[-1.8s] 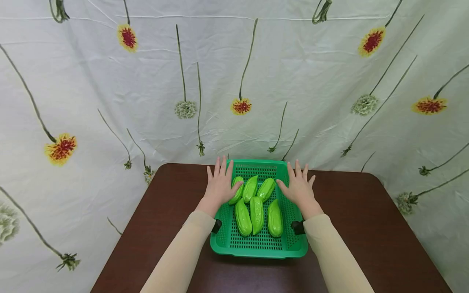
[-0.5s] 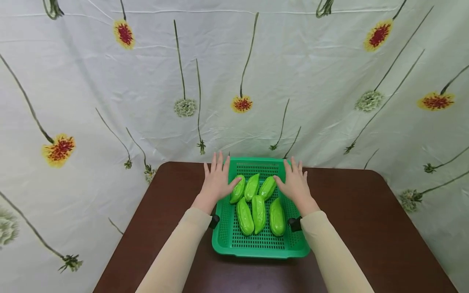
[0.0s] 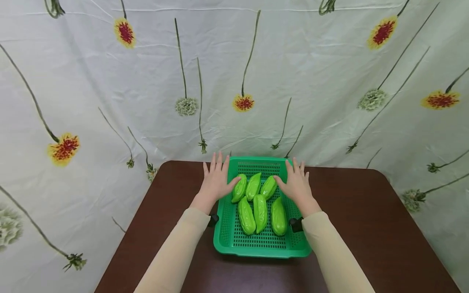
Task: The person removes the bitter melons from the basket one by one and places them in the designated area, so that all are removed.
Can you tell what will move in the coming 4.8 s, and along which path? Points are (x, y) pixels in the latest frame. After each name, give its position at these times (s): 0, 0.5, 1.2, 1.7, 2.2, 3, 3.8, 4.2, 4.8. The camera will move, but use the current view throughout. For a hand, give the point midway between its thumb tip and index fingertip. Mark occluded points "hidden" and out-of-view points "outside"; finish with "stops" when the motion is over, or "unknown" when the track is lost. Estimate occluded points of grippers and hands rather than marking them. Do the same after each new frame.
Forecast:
right hand: (271, 168) (269, 168) (265, 171) (262, 173) (263, 176) (262, 179) (262, 183) stops

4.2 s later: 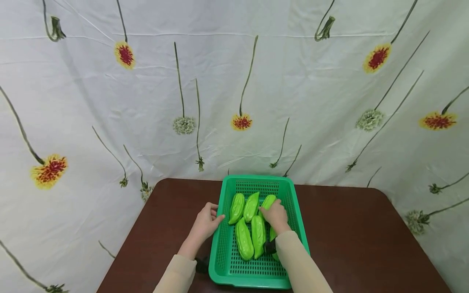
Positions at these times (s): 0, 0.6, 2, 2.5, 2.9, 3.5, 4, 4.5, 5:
green bitter melon: (267, 205) (267, 207) (291, 194) (312, 202) (319, 214) (322, 229) (320, 230) stops
right hand: (261, 203) (262, 204) (284, 193) (305, 201) (313, 214) (315, 227) (313, 229) (311, 229) (310, 216)

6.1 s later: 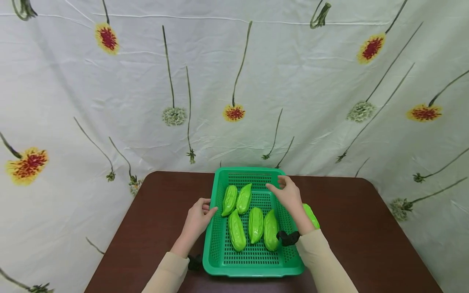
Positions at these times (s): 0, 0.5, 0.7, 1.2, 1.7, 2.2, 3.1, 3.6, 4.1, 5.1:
green bitter melon: (244, 199) (244, 199) (244, 199) (244, 199) (244, 199) (243, 199) (244, 194) (248, 185) (273, 180) (323, 199)
right hand: (264, 180) (248, 182) (243, 184) (238, 190) (237, 195) (236, 197) (236, 194) (241, 184) (266, 179) (316, 199)

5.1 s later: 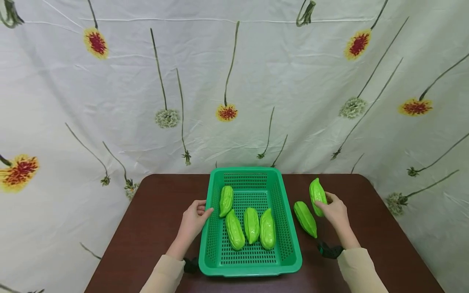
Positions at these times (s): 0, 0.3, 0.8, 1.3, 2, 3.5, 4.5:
green bitter melon: (318, 197) (321, 205) (320, 212) (318, 216) stops
green bitter melon: (267, 230) (267, 230) (267, 230) (267, 230) (267, 230) (267, 230) (256, 223)
right hand: (311, 197) (315, 205) (314, 212) (311, 216) (312, 210) (256, 196) (258, 213)

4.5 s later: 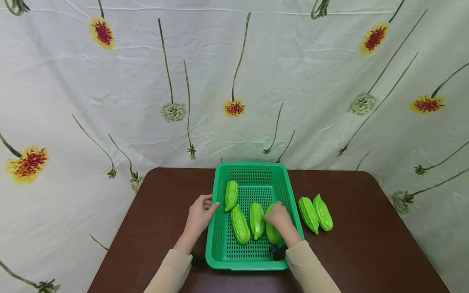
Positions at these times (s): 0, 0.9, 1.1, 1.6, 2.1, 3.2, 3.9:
green bitter melon: (273, 225) (271, 219) (271, 212) (279, 194) (301, 187) (338, 202) (339, 213)
right hand: (263, 209) (260, 206) (259, 201) (268, 184) (291, 176) (328, 193) (328, 204)

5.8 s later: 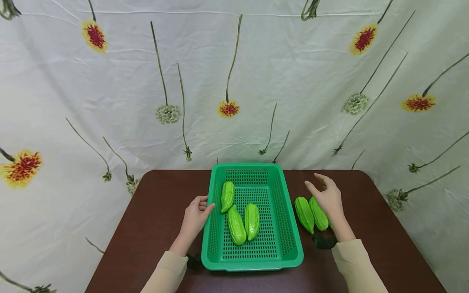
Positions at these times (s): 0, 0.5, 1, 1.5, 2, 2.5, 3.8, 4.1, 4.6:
green bitter melon: (252, 221) (252, 221) (252, 221) (252, 221) (251, 222) (251, 221) (282, 195) (299, 199) (316, 217)
right hand: (301, 177) (267, 181) (249, 192) (243, 202) (242, 210) (242, 210) (273, 184) (290, 188) (306, 206)

